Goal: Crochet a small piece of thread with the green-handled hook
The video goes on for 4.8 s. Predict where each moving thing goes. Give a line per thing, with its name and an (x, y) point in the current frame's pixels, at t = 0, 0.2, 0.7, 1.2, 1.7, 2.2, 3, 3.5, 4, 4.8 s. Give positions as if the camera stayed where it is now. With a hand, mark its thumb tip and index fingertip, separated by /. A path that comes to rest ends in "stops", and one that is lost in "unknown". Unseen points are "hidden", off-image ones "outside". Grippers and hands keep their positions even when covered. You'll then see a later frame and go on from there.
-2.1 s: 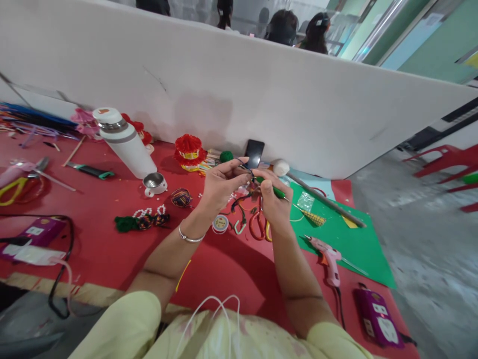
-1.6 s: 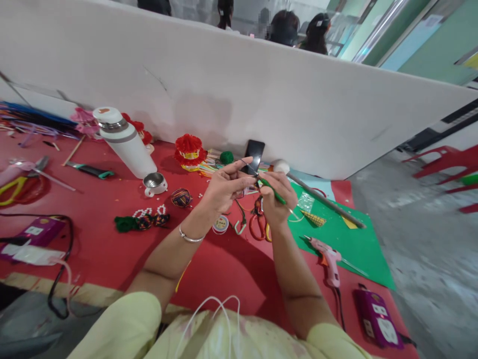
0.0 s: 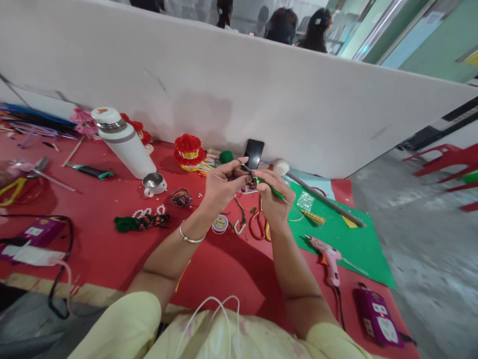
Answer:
green-handled crochet hook: (269, 187) (269, 188) (280, 186) (281, 182) (280, 183) (282, 185) (283, 185) (284, 186) (284, 187) (283, 190)
left hand: (255, 177)/(249, 159) (253, 178)/(249, 156) (252, 183)/(253, 172) (252, 182)/(252, 172) (250, 185)/(251, 176) (251, 185)/(251, 176) (252, 188)/(252, 178) (251, 191)/(253, 180) (250, 191)/(252, 181) (246, 186)/(250, 176)
right hand: (257, 184)/(254, 175) (253, 185)/(252, 175) (267, 181)/(258, 174) (275, 176)/(264, 176) (277, 174)/(264, 180) (277, 173)/(265, 180) (276, 174)/(265, 181) (276, 178)/(266, 185) (274, 178)/(265, 186) (265, 181)/(255, 183)

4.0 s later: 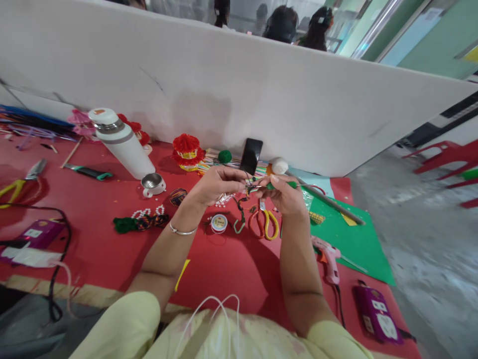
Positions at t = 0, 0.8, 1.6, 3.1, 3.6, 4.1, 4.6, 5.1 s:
green-handled crochet hook: (282, 185) (281, 189) (252, 196) (337, 188) (341, 188) (301, 202) (285, 204) (269, 207)
small dark green and red thread piece: (249, 185) (246, 185) (231, 175) (308, 190) (315, 183) (274, 190) (236, 180) (230, 180)
left hand: (248, 189)/(250, 180) (244, 185)/(248, 175) (236, 170)/(232, 157) (317, 184)/(305, 171) (316, 172)/(301, 158) (279, 181)/(270, 171) (234, 177)/(230, 171) (227, 178)/(225, 172)
right hand: (271, 176)/(263, 185) (262, 179)/(252, 182) (236, 188)/(234, 176) (342, 182)/(306, 174) (337, 179)/(318, 172) (278, 201)/(276, 185) (250, 201)/(244, 189) (242, 202)/(232, 191)

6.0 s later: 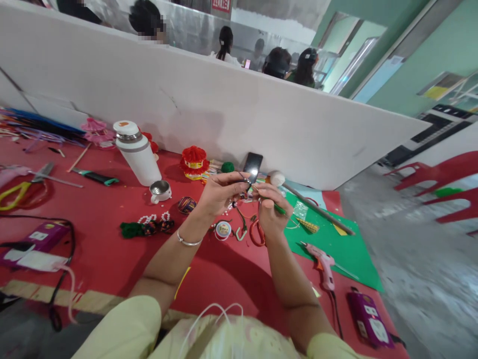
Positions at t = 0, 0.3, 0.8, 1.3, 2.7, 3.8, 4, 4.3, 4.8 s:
green-handled crochet hook: (273, 204) (270, 206) (269, 205) (271, 206) hidden (285, 211) (282, 223) (286, 207) (285, 210)
small dark green and red thread piece: (249, 189) (249, 189) (248, 189) (246, 189) (244, 195) (246, 198) stops
left hand: (250, 185)/(247, 176) (250, 186)/(247, 176) (249, 185)/(245, 176) (244, 184)/(243, 177) (244, 193)/(245, 185) (243, 202)/(246, 195) stops
right hand: (263, 203)/(258, 194) (257, 205)/(255, 194) (255, 203)/(252, 193) (256, 205)/(252, 194) (249, 211)/(247, 200) (266, 209)/(259, 204) (258, 219)/(252, 212) (267, 202)/(259, 200) (270, 205)/(263, 202)

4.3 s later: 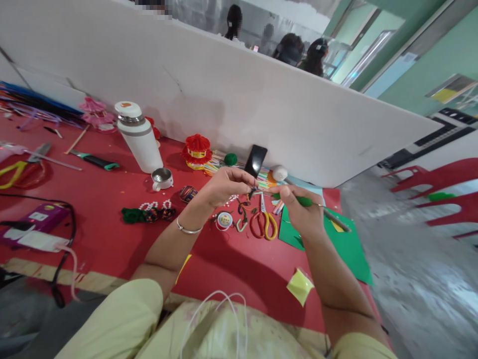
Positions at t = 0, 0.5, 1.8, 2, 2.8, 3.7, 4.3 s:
small dark green and red thread piece: (254, 189) (254, 189) (255, 190) (255, 190) (262, 192) (263, 182) (260, 183)
left hand: (251, 191)/(255, 184) (250, 192)/(254, 185) (254, 191)/(256, 184) (255, 191)/(256, 183) (262, 189)/(260, 182) (260, 180)/(252, 175) (257, 173)/(258, 174)
right hand: (276, 193)/(267, 191) (278, 197)/(271, 193) (284, 198)/(275, 196) (288, 192)/(278, 198) (288, 190)/(280, 193) (287, 190)/(278, 187) (279, 191)/(273, 185)

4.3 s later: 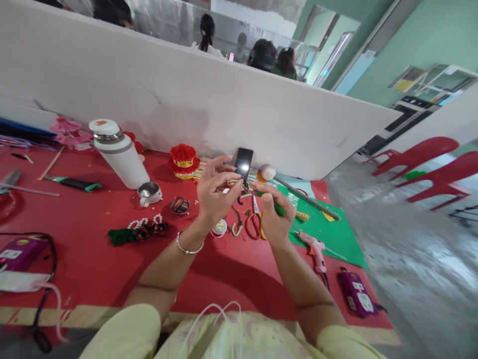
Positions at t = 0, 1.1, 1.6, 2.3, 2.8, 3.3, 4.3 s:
green-handled crochet hook: (273, 203) (270, 196) (271, 198) (263, 204) stops
right hand: (264, 193)/(257, 188) (268, 185)/(257, 183) (267, 185)/(256, 184) (248, 198)/(247, 189) stops

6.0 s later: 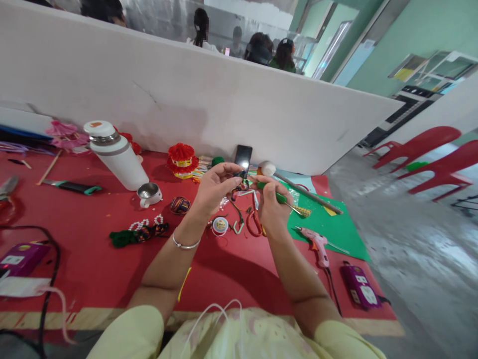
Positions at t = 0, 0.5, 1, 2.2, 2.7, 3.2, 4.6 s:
green-handled crochet hook: (272, 192) (266, 185) (265, 188) (267, 200) (269, 201) (284, 198) (282, 189)
left hand: (242, 179)/(240, 173) (235, 171)/(242, 178) (224, 162)/(237, 158) (252, 184)/(240, 154) (229, 160)/(241, 167) (229, 166)/(229, 180) (238, 179)/(244, 174)
right hand: (266, 182)/(256, 179) (276, 172)/(263, 180) (269, 175)/(258, 183) (252, 199)/(253, 187) (259, 197)/(254, 189) (280, 189)/(271, 184) (282, 179)/(269, 181)

